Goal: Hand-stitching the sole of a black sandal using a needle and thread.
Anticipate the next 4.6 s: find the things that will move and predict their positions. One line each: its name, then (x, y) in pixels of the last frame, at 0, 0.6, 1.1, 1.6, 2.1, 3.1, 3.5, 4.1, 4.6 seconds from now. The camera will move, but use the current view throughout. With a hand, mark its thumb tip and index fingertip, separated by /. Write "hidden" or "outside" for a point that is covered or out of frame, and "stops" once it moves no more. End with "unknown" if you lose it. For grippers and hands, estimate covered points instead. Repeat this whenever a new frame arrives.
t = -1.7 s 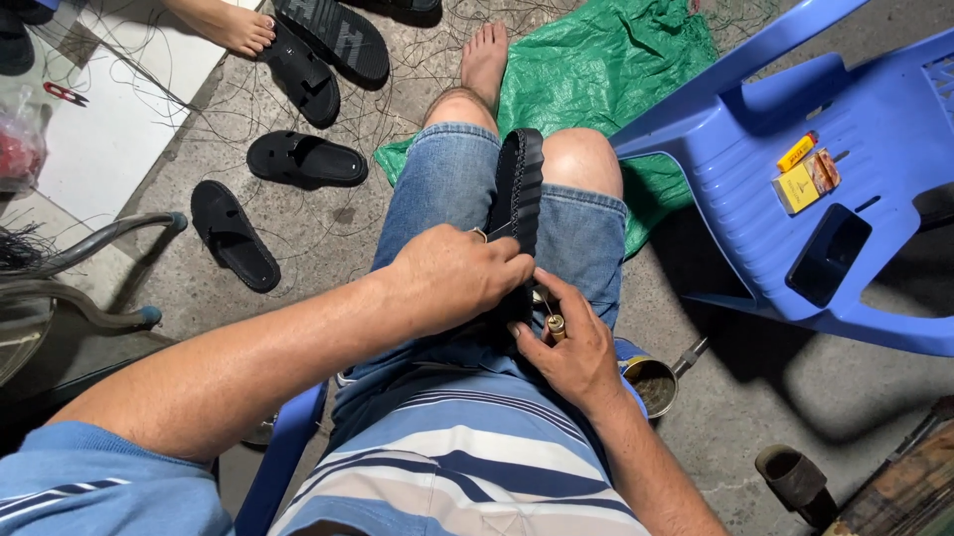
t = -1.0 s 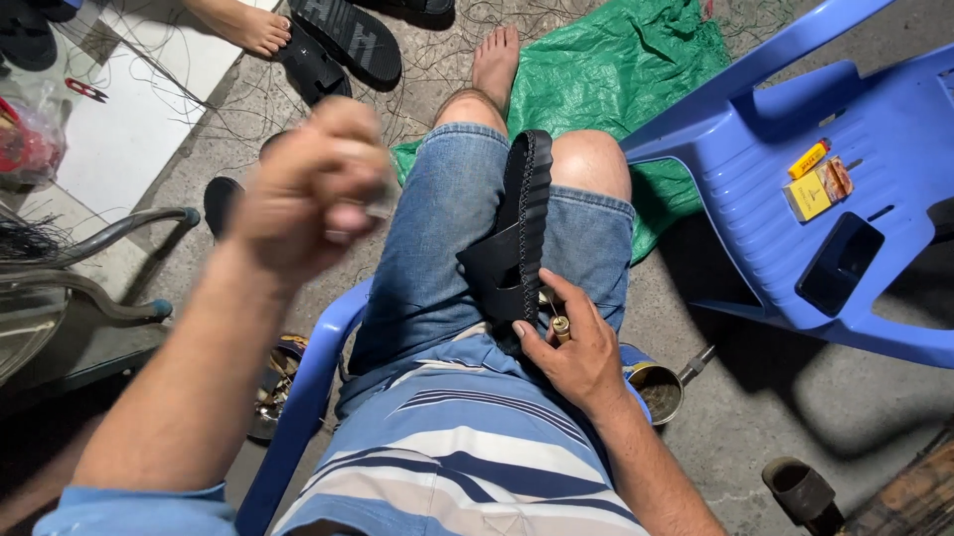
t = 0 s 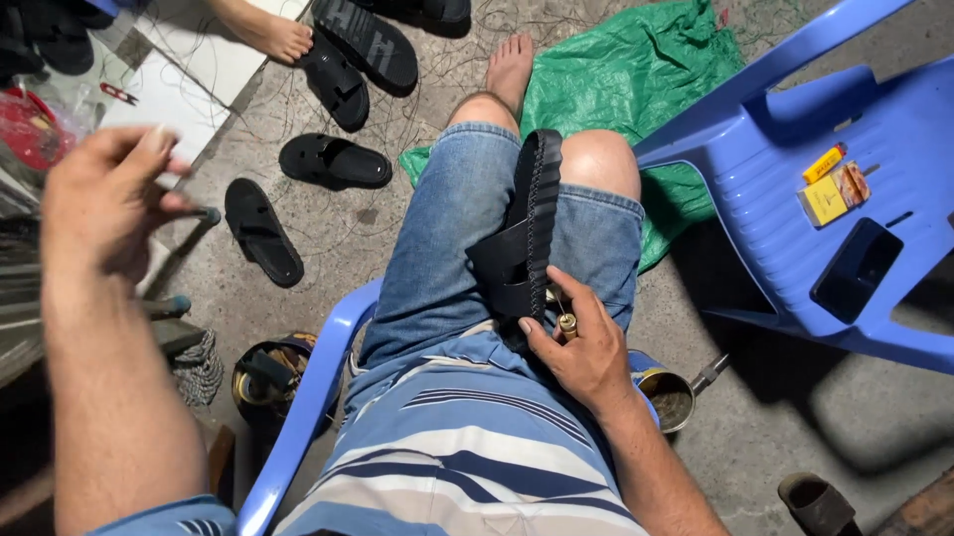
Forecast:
black slide sandal: (525, 235) (528, 236) (536, 230) (537, 230) (542, 224) (535, 229) stops
left hand: (171, 134)/(172, 137) (511, 304)/(511, 264) (523, 307)/(509, 280) (531, 309)/(514, 278) (540, 298)/(531, 255) (484, 305)/(489, 300) (512, 275)/(518, 252) (498, 288)/(551, 255) (536, 304)/(547, 265)
right hand: (529, 322)/(552, 269) (583, 302)/(565, 272) (567, 294)/(547, 281) (582, 294)/(556, 278) (579, 297)/(555, 276) (547, 295)/(546, 280) (550, 299)/(548, 278) (557, 312)/(549, 283) (613, 321)/(577, 279)

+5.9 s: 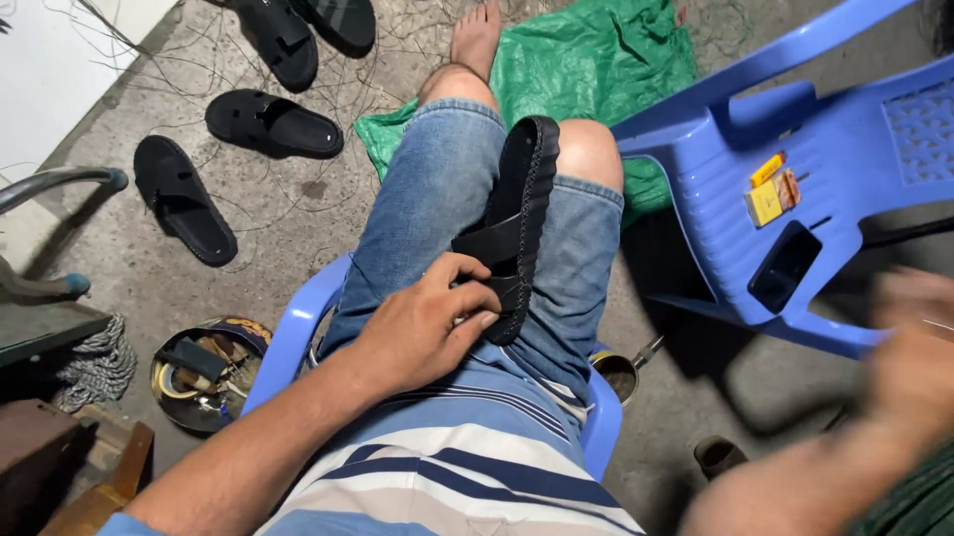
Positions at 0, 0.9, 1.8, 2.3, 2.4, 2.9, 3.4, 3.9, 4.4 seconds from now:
wooden-handled stitching awl: hidden (587, 293) (574, 306) (584, 293) (576, 292) hidden hidden hidden hidden
thin black thread: (504, 278) (536, 281) (447, 275) (404, 272) (493, 281) hidden hidden hidden hidden
left hand: (489, 318)/(494, 315) (499, 314)/(510, 276) (526, 324)/(543, 302) (258, 205)/(272, 199) (470, 291)/(464, 260) (509, 296)/(506, 287) (518, 294)/(521, 288) (510, 296)/(515, 290) (521, 301)/(531, 288)
right hand: (904, 282)/(902, 275) (545, 283)/(542, 279) (527, 308)/(522, 306) (584, 307)/(550, 280) (572, 297)/(545, 280) (572, 294)/(534, 274) (566, 299)/(533, 275) (553, 298)/(535, 274) (548, 290)/(531, 273)

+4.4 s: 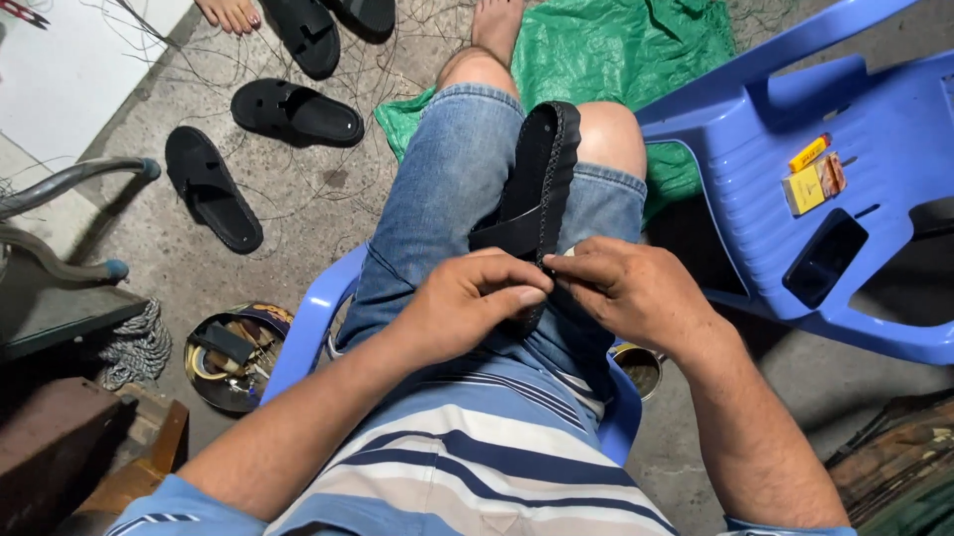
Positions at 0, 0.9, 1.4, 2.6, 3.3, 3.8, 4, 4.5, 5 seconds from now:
black slide sandal: (538, 208) (533, 217) (528, 221) (525, 220) (534, 224) stops
wooden-handled stitching awl: hidden hidden (614, 277) (595, 304) (603, 287) (600, 266) hidden hidden hidden
thin black thread: hidden (575, 278) (517, 274) (513, 273) hidden hidden hidden hidden hidden
left hand: (534, 294)/(544, 282) (523, 267)/(544, 244) (497, 304)/(503, 261) (476, 294)/(473, 294) (506, 269)/(522, 249) (511, 292)/(518, 290) (122, 159)/(145, 163) (503, 281)/(505, 247) (525, 284)/(527, 258)
right hand: (563, 283)/(546, 265) (636, 306)/(596, 263) (577, 273)/(577, 286) (560, 302)/(555, 292) (570, 274)/(554, 262) (559, 282)/(548, 252) (680, 230)/(659, 198) (587, 285)/(553, 261) (586, 279)/(551, 260)

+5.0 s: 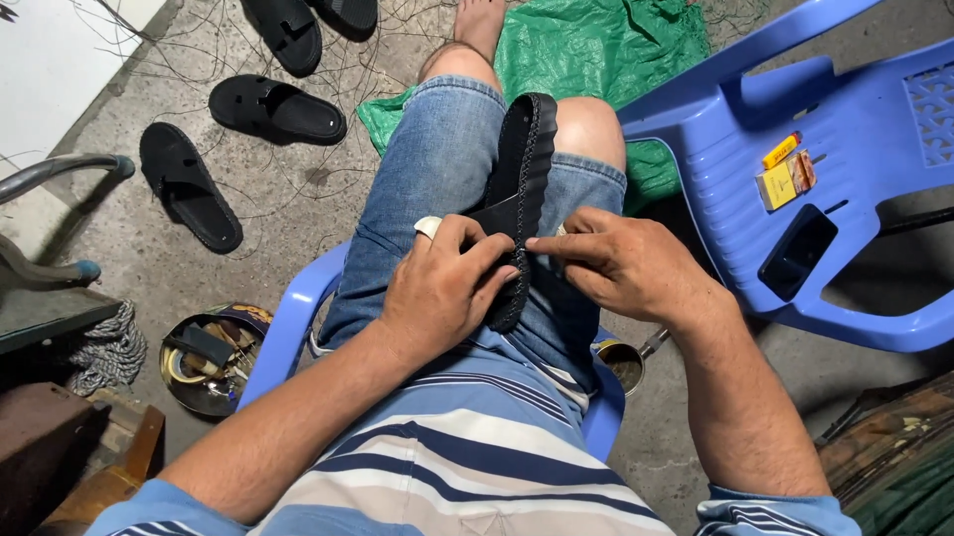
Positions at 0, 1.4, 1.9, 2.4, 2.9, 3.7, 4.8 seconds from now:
thin black thread: hidden hidden hidden hidden hidden (574, 242) (500, 250)
left hand: (509, 271)/(511, 246) (496, 286)/(484, 281) (495, 262)/(501, 238) (503, 263)/(513, 244) (497, 266)/(510, 246) (513, 243)/(542, 215) (477, 248)/(472, 260)
right hand: (569, 266)/(534, 248) (553, 275)/(532, 253) (553, 271)/(535, 246) (545, 267)/(532, 246) (561, 265)/(545, 251) (653, 278)/(606, 232) (847, 161)/(828, 152)

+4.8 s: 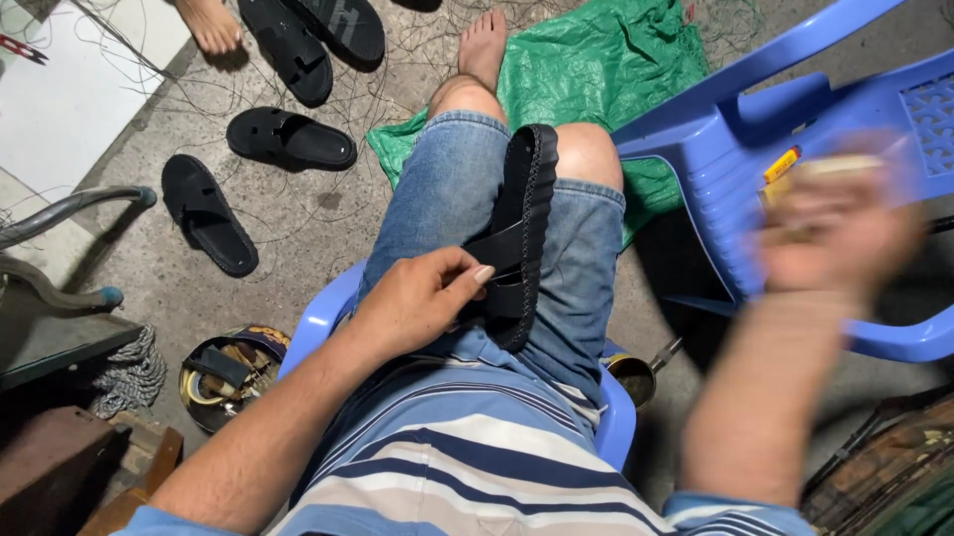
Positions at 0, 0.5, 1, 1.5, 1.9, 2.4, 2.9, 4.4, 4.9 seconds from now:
wooden-handled stitching awl: hidden (581, 288) (581, 263) (585, 274) (587, 292) hidden hidden hidden hidden
thin black thread: (507, 274) (501, 281) (561, 249) hidden hidden hidden hidden hidden hidden
left hand: (485, 274)/(480, 284) (471, 301)/(463, 311) (485, 352)/(495, 358) (498, 292)/(500, 265) (515, 312)/(521, 272) (274, 253)/(258, 264) (512, 303)/(512, 285) (501, 288)/(496, 266) (500, 282)/(498, 265)
right hand: (842, 181)/(822, 173) (565, 290)/(554, 258) (548, 269)/(547, 266) (548, 280)/(550, 276) (551, 299)/(551, 302) (594, 289)/(558, 259) (572, 292)/(540, 272) (554, 275)/(536, 264) (541, 272)/(534, 260)

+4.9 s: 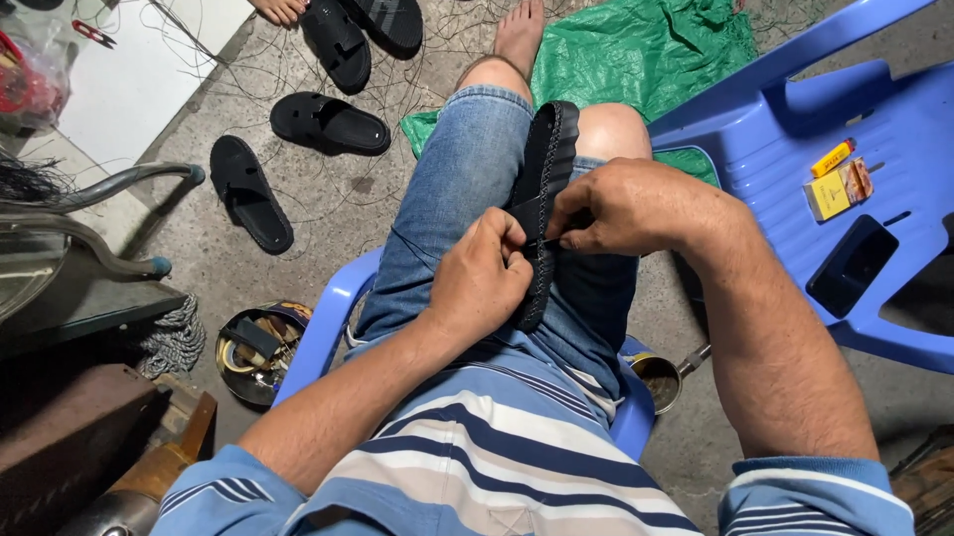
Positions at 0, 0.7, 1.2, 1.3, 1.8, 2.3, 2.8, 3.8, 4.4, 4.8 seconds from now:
wooden-handled stitching awl: hidden hidden (606, 269) (606, 261) (651, 222) (633, 234) (615, 246) hidden hidden hidden
thin black thread: hidden hidden (528, 261) (574, 257) (525, 260) hidden hidden hidden hidden hidden
left hand: (516, 258)/(515, 240) (527, 234)/(544, 226) (498, 281)/(499, 250) (500, 294)/(504, 257) (497, 235)/(501, 228) (489, 274)/(490, 273) (494, 332)/(517, 339) (355, 239)/(346, 251) (525, 261)/(536, 181) (532, 266)/(541, 186)
right hand: (557, 247)/(551, 237) (631, 287)/(608, 235) (582, 267)/(580, 266) (577, 264)/(573, 268) (630, 218)/(621, 207) (648, 257)/(647, 219) (582, 238)/(585, 241) (668, 286)/(671, 239) (588, 257)/(559, 238) (578, 268)/(552, 238)

